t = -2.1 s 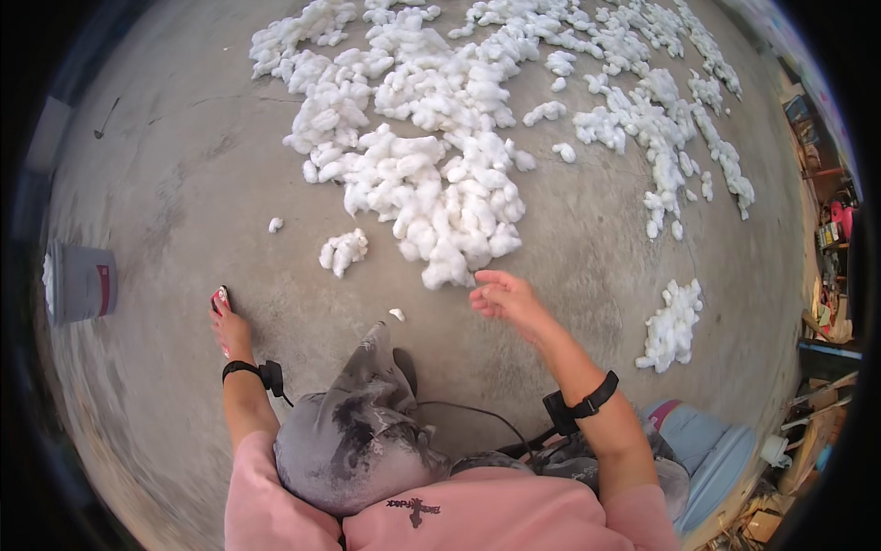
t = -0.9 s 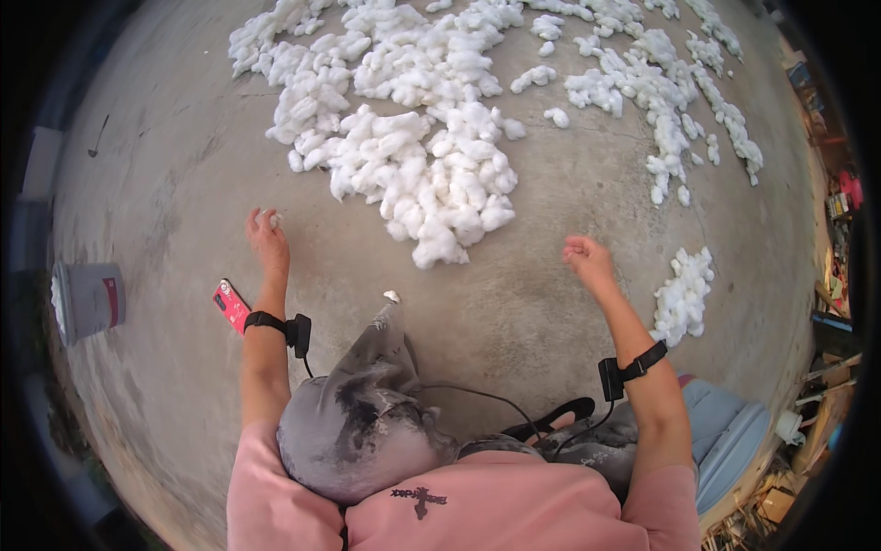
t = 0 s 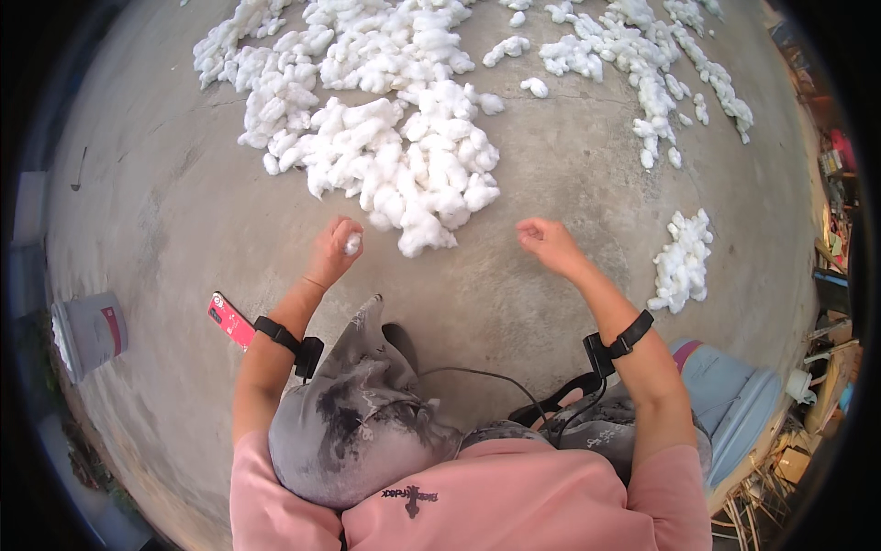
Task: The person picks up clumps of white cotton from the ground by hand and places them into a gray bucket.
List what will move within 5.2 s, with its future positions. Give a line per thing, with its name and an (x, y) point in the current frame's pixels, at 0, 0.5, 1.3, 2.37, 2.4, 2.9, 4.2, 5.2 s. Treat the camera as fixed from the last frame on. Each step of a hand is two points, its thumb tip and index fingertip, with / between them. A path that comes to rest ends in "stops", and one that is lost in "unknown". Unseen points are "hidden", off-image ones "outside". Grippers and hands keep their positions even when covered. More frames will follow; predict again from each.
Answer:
gray plastic bucket: (730, 402) (730, 402) (730, 402) (730, 402) (730, 402) (718, 404) (748, 154) (748, 154)
small cotton ball: (352, 244) (300, 116) hidden hidden hidden hidden hidden hidden
large white cotton bunch: (410, 168) (377, 178) (430, 207) (800, 432) (794, 432) (777, 143) stops
white cotton clump: (681, 262) (681, 262) (681, 262) (681, 262) (681, 262) (681, 262) (681, 262) (661, 246)
left hand: (356, 240)/(358, 228) (312, 123)/(309, 111) (438, 171)/(424, 165) (662, 138)/(666, 135) (665, 141)/(668, 138) (687, 173)/(690, 173) (633, 182)/(632, 184) (637, 225)/(638, 224)
right hand: (522, 240)/(518, 231) (411, 264)/(429, 192) (434, 220)/(449, 176) (787, 462)/(809, 461) (782, 463)/(804, 462) (709, 473)/(691, 462) (747, 224)/(737, 226) (664, 255)/(669, 232)

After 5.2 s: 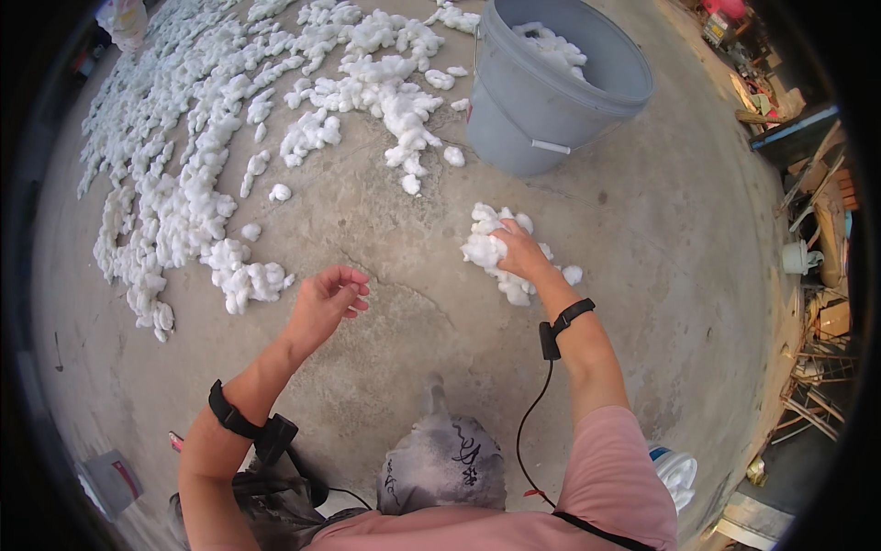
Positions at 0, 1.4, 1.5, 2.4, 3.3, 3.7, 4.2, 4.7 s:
gray plastic bucket: (553, 85) (553, 85) (553, 85) (553, 85) (553, 85) (553, 85) (544, 98) (227, 58)
white cotton clump: (498, 251) (584, 58) (584, 58) hidden hidden hidden hidden hidden
white cotton clump: (248, 277) (248, 277) (248, 277) (235, 279) (176, 214) (130, 197) (133, 240) (112, 254)
left hand: (355, 286)/(363, 282) (320, 287)/(327, 283) (320, 287)/(327, 283) (216, 297)/(205, 270) (176, 219)/(170, 203) (128, 223)/(122, 208) (128, 258)/(124, 244) (108, 263)/(104, 253)
right hand: (497, 261)/(490, 236) (519, 243)/(520, 231) (490, 228)/(487, 219) (422, 46)/outside (166, 98)/(161, 88) (239, 138)/(232, 121) (563, 47)/(591, 39) (293, 29)/outside

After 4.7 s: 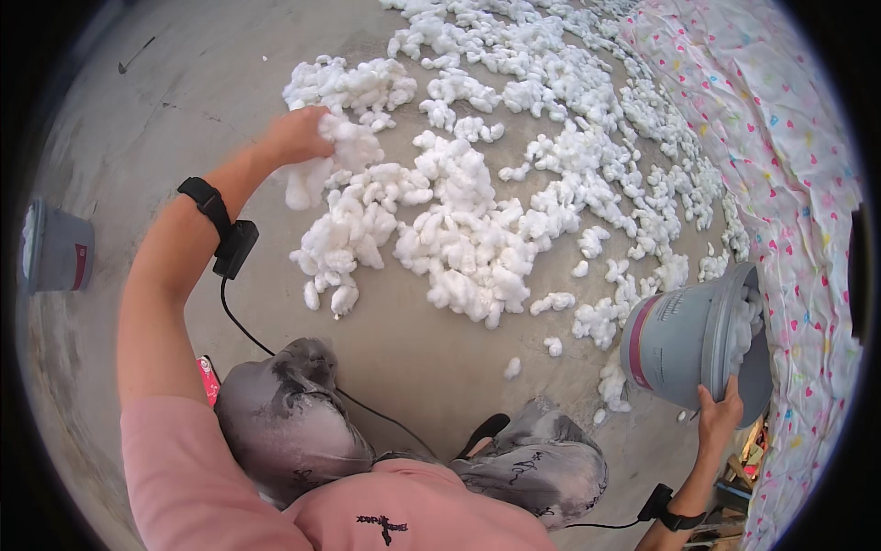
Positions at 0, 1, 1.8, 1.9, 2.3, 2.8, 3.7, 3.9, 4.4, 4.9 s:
gray plastic bucket: (692, 344) (163, 141) (170, 150) stops
large white cotton bunch: hidden (337, 198) (370, 176) (368, 180) (371, 79) (77, 88) (152, 112) (152, 112) (152, 112) hidden
large white cotton bunch: hidden hidden (459, 234) (459, 234) (459, 234) (459, 234) (411, 238) (417, 237) (367, 113) (86, 91)
left hand: (326, 151)/(327, 123) (305, 228)/(309, 204) (351, 179)/(361, 183) (352, 188)/(363, 189) (326, 122)/(313, 69) (196, 211)/(199, 196) (343, 242)/(360, 178) (386, 247)/(406, 199) (345, 165)/(344, 124) unknown
right hand: (707, 389)/(729, 378) (157, 220)/(139, 205) (346, 216)/(380, 173) (352, 222)/(376, 177) (343, 118)/(373, 75) unknown

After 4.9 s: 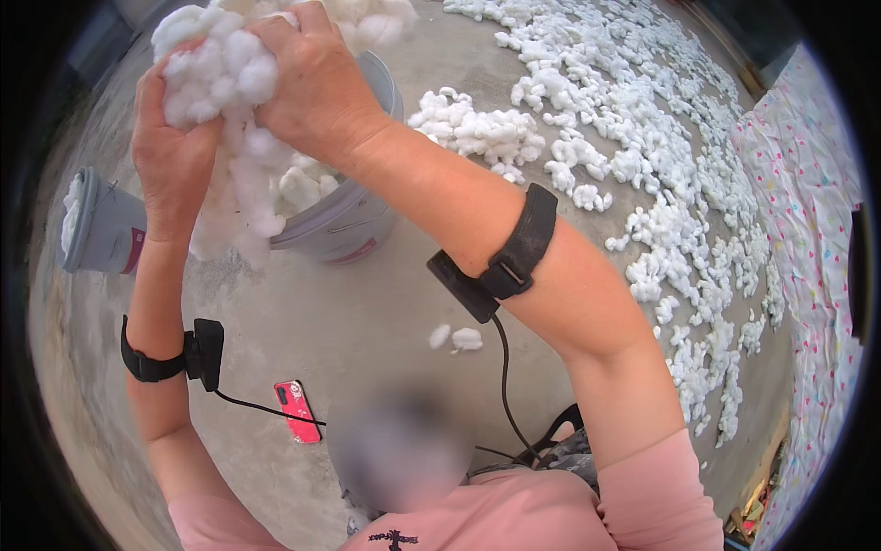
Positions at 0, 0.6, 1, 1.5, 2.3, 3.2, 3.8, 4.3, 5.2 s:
large white cotton bunch: (227, 83) (301, 167) (315, 137) (348, 149) (348, 149) (348, 149) (348, 149) (348, 149) hidden
white cotton clump: hidden (522, 248) (522, 248) (517, 262) (600, 289) (587, 317) (651, 379) (618, 407) (309, 91)
small cotton tuft: hidden (353, 299) (353, 299) (353, 299) (348, 304) (457, 268) (456, 261) (466, 257) hidden
left hand: (220, 103)/(200, 51) (318, 195)/(340, 154) (289, 255)/(319, 213) (340, 235)/(339, 200) (354, 314)/(348, 293) (447, 275)/(462, 266) (449, 267)/(463, 256) (462, 262)/(474, 251) (293, 147)/(253, 106)
right hand: (265, 100)/(253, 47) (541, 178)/(529, 162) (574, 233)/(567, 218) (529, 239)/(555, 218) (600, 293)/(606, 274) (582, 321)/(598, 306) (639, 386)/(654, 379) (614, 411)/(629, 397) (334, 75)/outside

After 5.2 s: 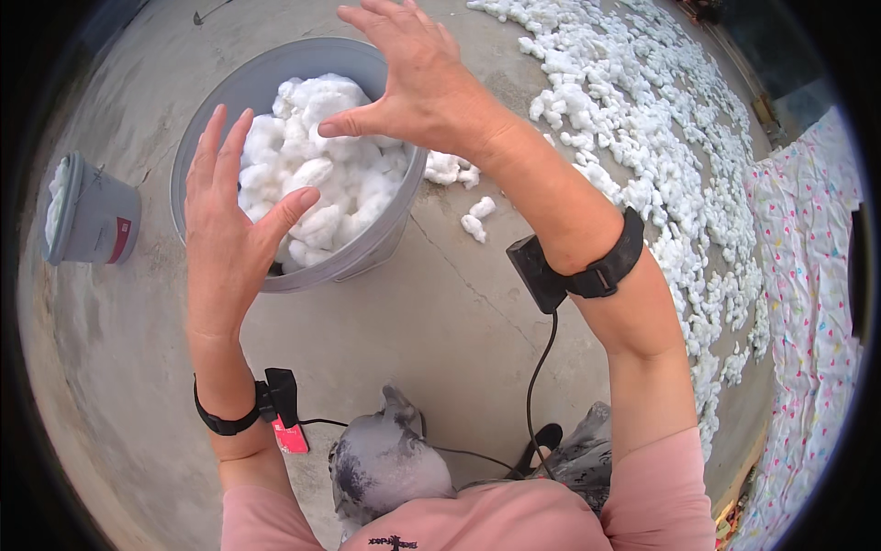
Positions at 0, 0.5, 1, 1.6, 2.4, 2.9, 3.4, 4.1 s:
white cotton clump: hidden (585, 180) (574, 191) (570, 157) (648, 86) (585, 226) (564, 150) hidden
large white cotton bunch: (449, 168) (449, 168) (449, 168) (449, 168) (449, 168) (449, 168) (489, 155) (497, 158)
left hand: (305, 180)/(256, 122) (291, 215)/(275, 170) (303, 242)/(322, 200) (588, 169)/(614, 160) (775, 321)/(768, 303) (649, 220)/(640, 205) (466, 149)/(449, 137) (482, 146)/(467, 150)
right hand: (360, 92)/outside (617, 187)/(622, 154) (573, 171)/(599, 168) (579, 168)/(574, 147) (661, 97)/(642, 81) (582, 242)/(587, 215) (574, 160)/(567, 135) (501, 173)/(501, 144)

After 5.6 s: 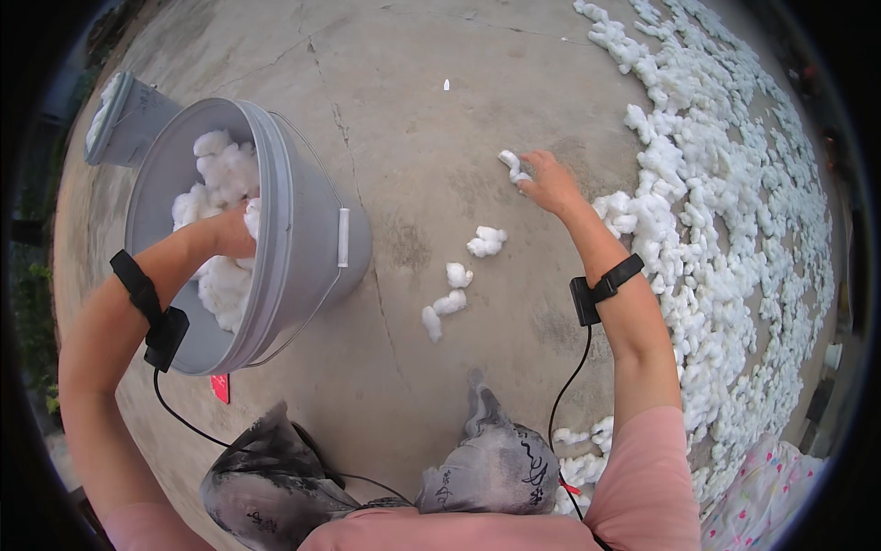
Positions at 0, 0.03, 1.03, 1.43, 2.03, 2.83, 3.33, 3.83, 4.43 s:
large white cotton bunch: (227, 227) (228, 230) (213, 208) stops
small cotton tuft: (513, 167) (515, 166) (440, 301) (421, 257) hidden hidden hidden hidden hidden
white cotton clump: (619, 214) (619, 214) (619, 214) (619, 214) (639, 224) (663, 239) (685, 251) (707, 290) (614, 316)
left hand: (267, 255)/(285, 228) (272, 254)/(288, 228) (177, 282)/(177, 233) (222, 336)/(216, 299) (291, 355)/(264, 285) (217, 295)/(224, 255) (208, 252)/(219, 209) (268, 228)/(290, 205) (585, 372)/(617, 306)
right hand: (518, 183)/(520, 158) (516, 183)/(517, 157) (443, 306)/(439, 285) (421, 272)/(409, 253) (571, 172)/(613, 132) (651, 238)/(670, 230) (685, 260)/(698, 253) (693, 304)/(712, 302) (576, 334)/(610, 314)

